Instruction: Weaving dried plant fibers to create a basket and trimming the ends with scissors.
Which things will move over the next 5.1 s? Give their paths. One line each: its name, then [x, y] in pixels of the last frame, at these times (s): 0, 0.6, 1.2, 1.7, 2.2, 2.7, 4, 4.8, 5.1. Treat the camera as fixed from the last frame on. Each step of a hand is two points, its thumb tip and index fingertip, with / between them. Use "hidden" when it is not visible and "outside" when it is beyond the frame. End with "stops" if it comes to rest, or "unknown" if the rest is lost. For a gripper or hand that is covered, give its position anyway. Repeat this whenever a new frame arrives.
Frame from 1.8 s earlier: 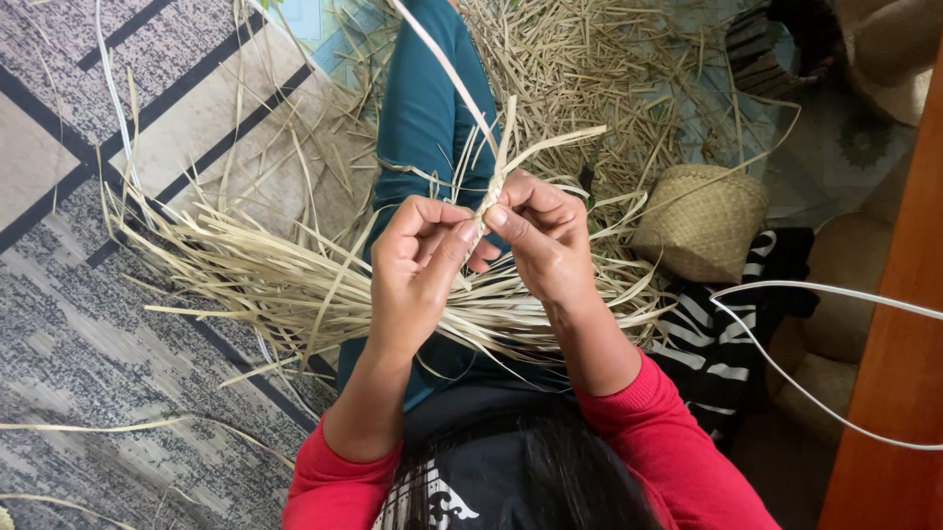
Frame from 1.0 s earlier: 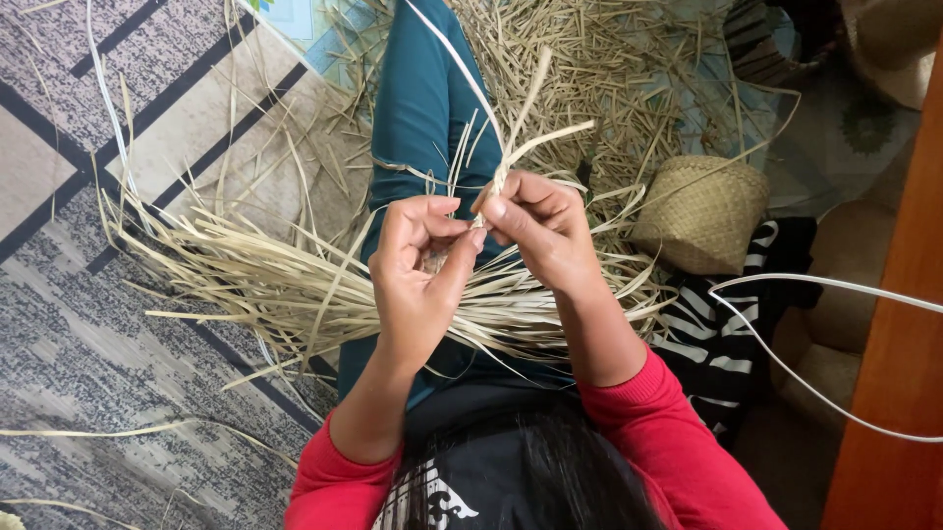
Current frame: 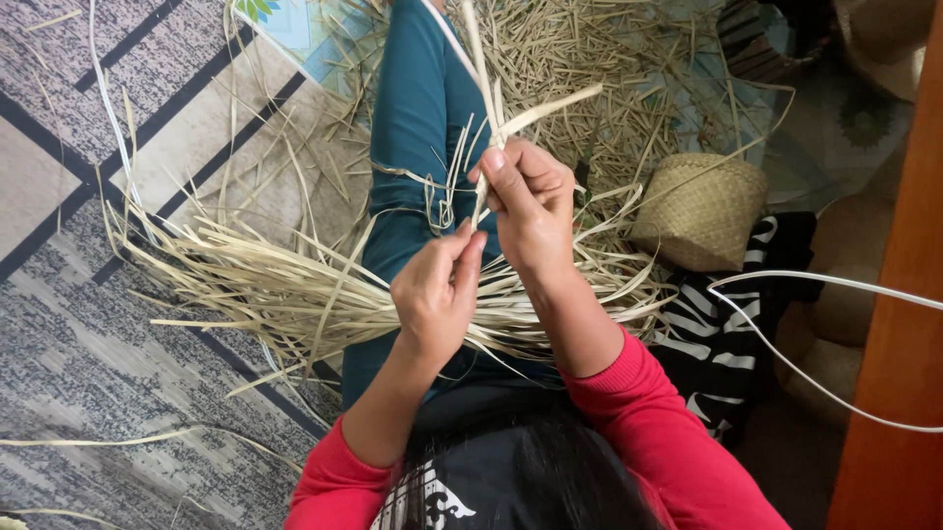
braided straw strip: [480, 202] [459, 197] [467, 209] [455, 210] [450, 209] [457, 215] [451, 203] [440, 218] [436, 217]
left hand: [482, 238]/[475, 234] [443, 221]/[453, 215] [468, 226]/[464, 208] [455, 230]/[442, 214] [450, 222]/[439, 213] [464, 234]/[455, 222] [461, 224]/[435, 207] [427, 203]/[422, 202] [397, 186]/[432, 184]
right hand: [488, 151]/[478, 177] [478, 171]/[442, 175] [482, 179]/[486, 205] [457, 183]/[468, 205] [455, 192]/[460, 208] [454, 198]/[459, 216] [446, 193]/[458, 204] [466, 240]/[461, 246] [476, 232]/[467, 236]

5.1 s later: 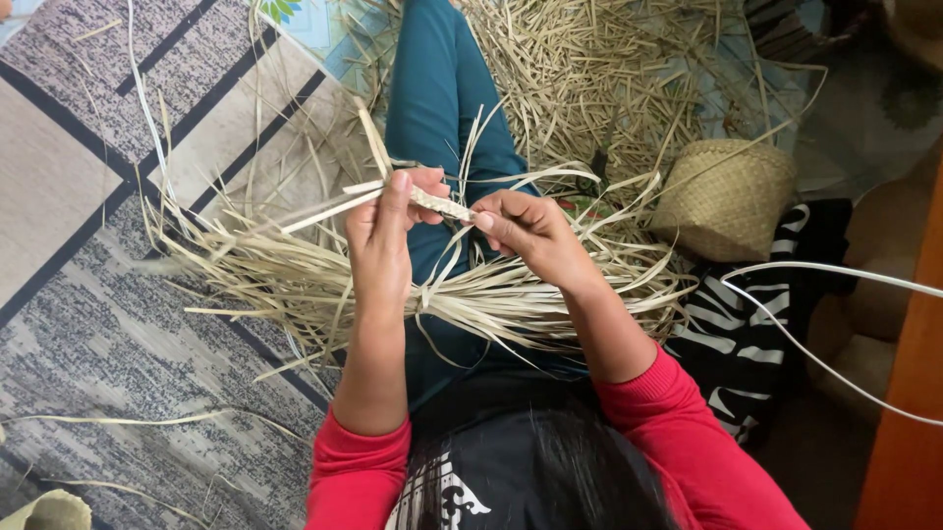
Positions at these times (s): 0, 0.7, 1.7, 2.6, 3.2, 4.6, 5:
braided straw strip: [439, 205] [444, 216] [459, 227] [456, 220] [452, 236] [453, 228] [465, 207]
left hand: [398, 173]/[435, 171] [419, 189]/[444, 178] [459, 227]/[461, 216] [465, 222]/[460, 204] [462, 236]/[461, 227] [408, 200]/[439, 195] [454, 204]/[463, 187]
right hand: [481, 220]/[472, 224] [478, 233]/[471, 239] [468, 219]/[469, 226] [495, 227]/[483, 223] [471, 237]/[469, 247] [503, 243]/[496, 257] [503, 225]/[482, 237]

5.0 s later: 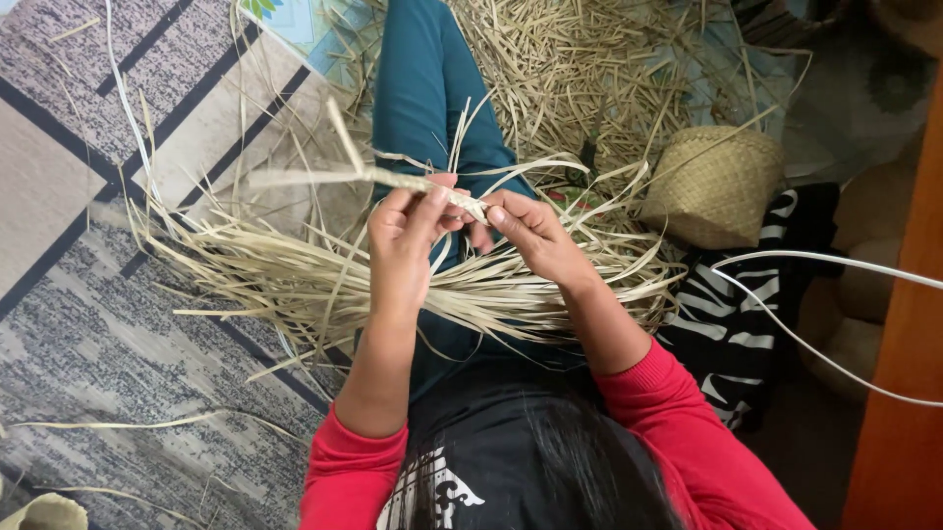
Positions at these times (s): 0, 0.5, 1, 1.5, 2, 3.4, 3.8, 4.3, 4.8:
braided straw strip: [449, 196] [449, 184] [478, 186] [474, 179] [464, 187] [462, 194] [457, 198] [453, 224] [470, 229]
left hand: [438, 192]/[447, 176] [465, 203]/[472, 192] [480, 218]/[484, 212] [457, 214]/[465, 200] [478, 214]/[447, 175] [452, 202]/[449, 196] [450, 206]/[449, 200] [444, 221]/[446, 226] [451, 221]/[455, 238]
right hand: [488, 213]/[468, 225] [515, 189]/[492, 186] [493, 154]/[484, 159] [501, 127]/[490, 135] [472, 140]/[468, 149] [488, 174]/[482, 180] [476, 184]/[465, 201] [465, 206]/[461, 215] [467, 218]/[482, 223]

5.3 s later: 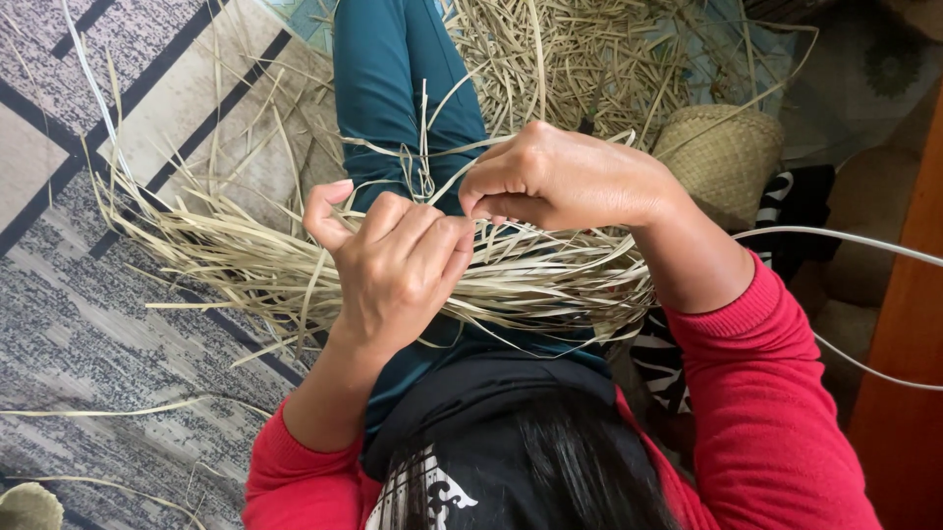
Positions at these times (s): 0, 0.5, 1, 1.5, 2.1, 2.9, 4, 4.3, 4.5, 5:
braided straw strip: [474, 219] [467, 222] [466, 186] [461, 135] [443, 148] [431, 176] [427, 198] [427, 204] [426, 206] [419, 193]
gray-handled scissors: [586, 124] [586, 124] [587, 123] [587, 123] [652, 61] [542, 180] [544, 188] [546, 188] [546, 187] [527, 182]
left hand: [448, 220]/[455, 238] [452, 221]/[458, 235] [468, 189]/[467, 199] [465, 135]/[461, 144] [475, 153]/[400, 129] [480, 181]/[401, 149] [478, 201]/[406, 161] [474, 208]/[406, 167] [471, 206]/[399, 170] [461, 187]/[373, 164]
right hand: [468, 206]/[482, 213] [469, 213]/[477, 215] [625, 40]/[621, 48] [572, 147]/[589, 155] [637, 100]/[644, 79] [611, 179]/[549, 149] [611, 186]/[557, 148] [604, 179]/[559, 149] [597, 178]/[556, 147] [558, 191]/[533, 156]

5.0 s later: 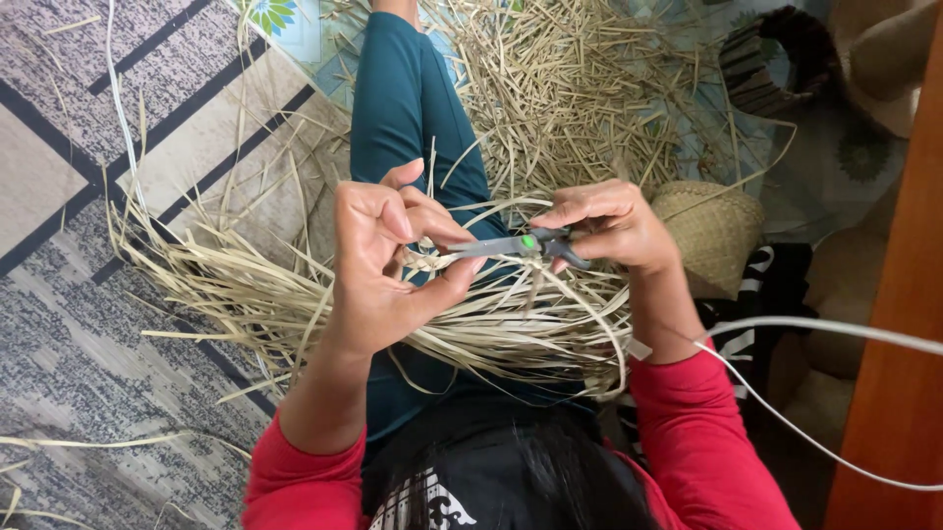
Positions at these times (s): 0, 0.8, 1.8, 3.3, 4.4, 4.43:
braided straw strip: [436, 261] [423, 237] [469, 223] [440, 238] [447, 265] [448, 265]
gray-handled scissors: [529, 243] [538, 155] hidden hidden [508, 207] [508, 207]
left hand: [473, 255]/[399, 234] [450, 231]/[439, 226] [472, 252]/[466, 253] [436, 221]/[427, 213] [459, 250]/[445, 245] [461, 250]/[447, 246]
right hand: [557, 256]/[536, 223] [550, 185]/[561, 175] [467, 197]/[469, 201] [488, 238]/[478, 218] [457, 249]/[456, 238] [457, 249]/[457, 239]

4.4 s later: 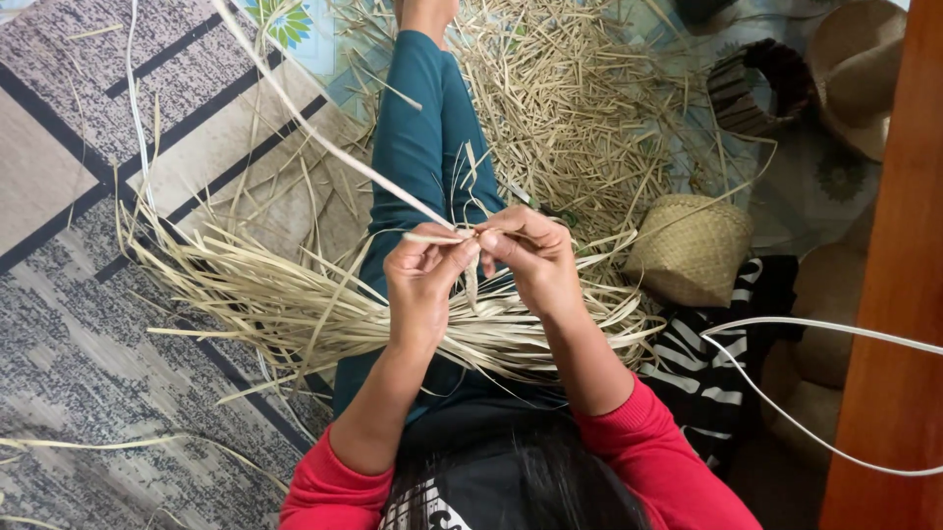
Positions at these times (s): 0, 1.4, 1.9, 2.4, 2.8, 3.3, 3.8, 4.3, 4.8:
left hand: [482, 243]/[470, 239] [471, 238]/[462, 227] [490, 258]/[470, 251] [480, 257]/[477, 260] [461, 248]/[458, 250] [476, 259]/[465, 247] [478, 268]/[464, 257] [480, 266]/[472, 268] [470, 261]/[458, 249]
right hand: [479, 243]/[478, 233] [479, 247]/[480, 243] [491, 229]/[493, 231] [492, 233]/[495, 241] [470, 252]/[472, 252] [470, 254]/[469, 252] [482, 245]/[483, 242] [479, 240]/[480, 240] [473, 250]/[471, 244]

